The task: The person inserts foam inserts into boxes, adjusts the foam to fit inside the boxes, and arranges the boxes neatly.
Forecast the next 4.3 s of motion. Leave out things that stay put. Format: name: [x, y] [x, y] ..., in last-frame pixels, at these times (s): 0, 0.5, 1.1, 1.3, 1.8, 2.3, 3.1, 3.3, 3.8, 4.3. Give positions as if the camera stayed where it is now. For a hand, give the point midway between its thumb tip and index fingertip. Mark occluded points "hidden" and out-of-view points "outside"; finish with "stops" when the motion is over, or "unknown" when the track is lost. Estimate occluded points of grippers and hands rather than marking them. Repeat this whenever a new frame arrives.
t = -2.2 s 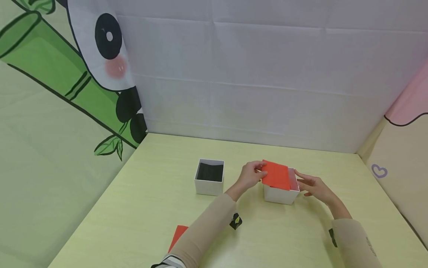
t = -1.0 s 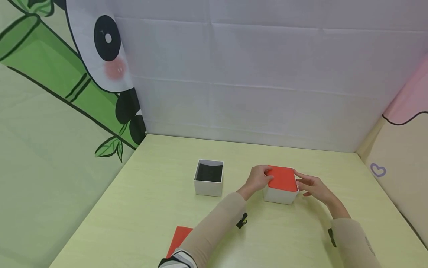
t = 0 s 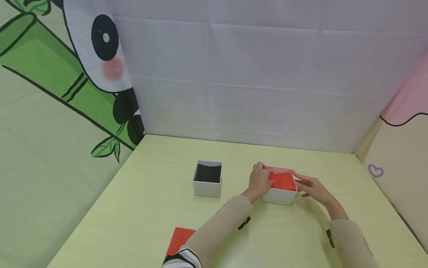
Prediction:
left hand: [268, 175] [283, 188] [281, 188] [280, 187] [278, 189] [276, 187] [275, 186] [276, 183] [273, 184] [265, 188]

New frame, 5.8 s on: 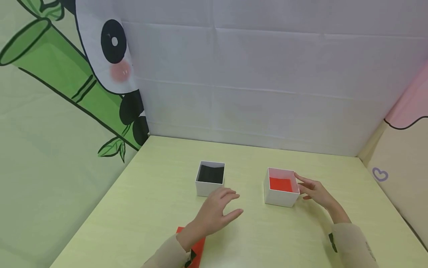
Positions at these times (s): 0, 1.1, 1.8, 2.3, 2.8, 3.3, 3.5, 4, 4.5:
red foam square: [196, 249] [196, 249] [196, 249] [196, 249] [192, 242] [192, 244] [192, 243] [201, 238] [212, 218]
left hand: [235, 203] [206, 226] [194, 239] [192, 244] [191, 248] [191, 243] [192, 239] [196, 230] [205, 216]

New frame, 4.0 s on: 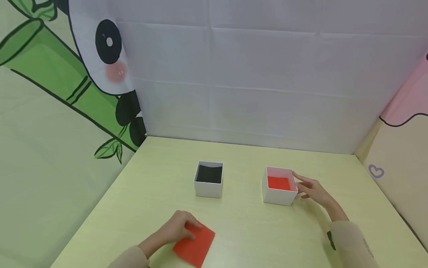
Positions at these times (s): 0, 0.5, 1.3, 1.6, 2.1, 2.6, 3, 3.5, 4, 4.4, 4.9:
red foam square: [195, 244] [206, 226] [231, 211] [239, 205] [252, 193] [265, 185] [271, 175] [276, 174] [282, 174] stops
left hand: [193, 232] [203, 217] [222, 198] [228, 193] [240, 183] [250, 175] [254, 168] [260, 164] [266, 166] stops

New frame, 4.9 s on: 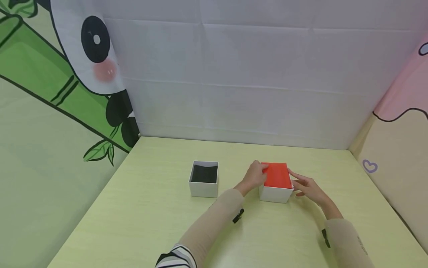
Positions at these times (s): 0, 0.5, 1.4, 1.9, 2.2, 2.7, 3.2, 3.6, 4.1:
red foam square: [277, 175] [276, 180] [277, 180] [277, 183] [277, 184] [278, 184] [279, 185] stops
left hand: [260, 169] [265, 173] [266, 176] [266, 182] [267, 187] [275, 186] [277, 192] [275, 197] [274, 198]

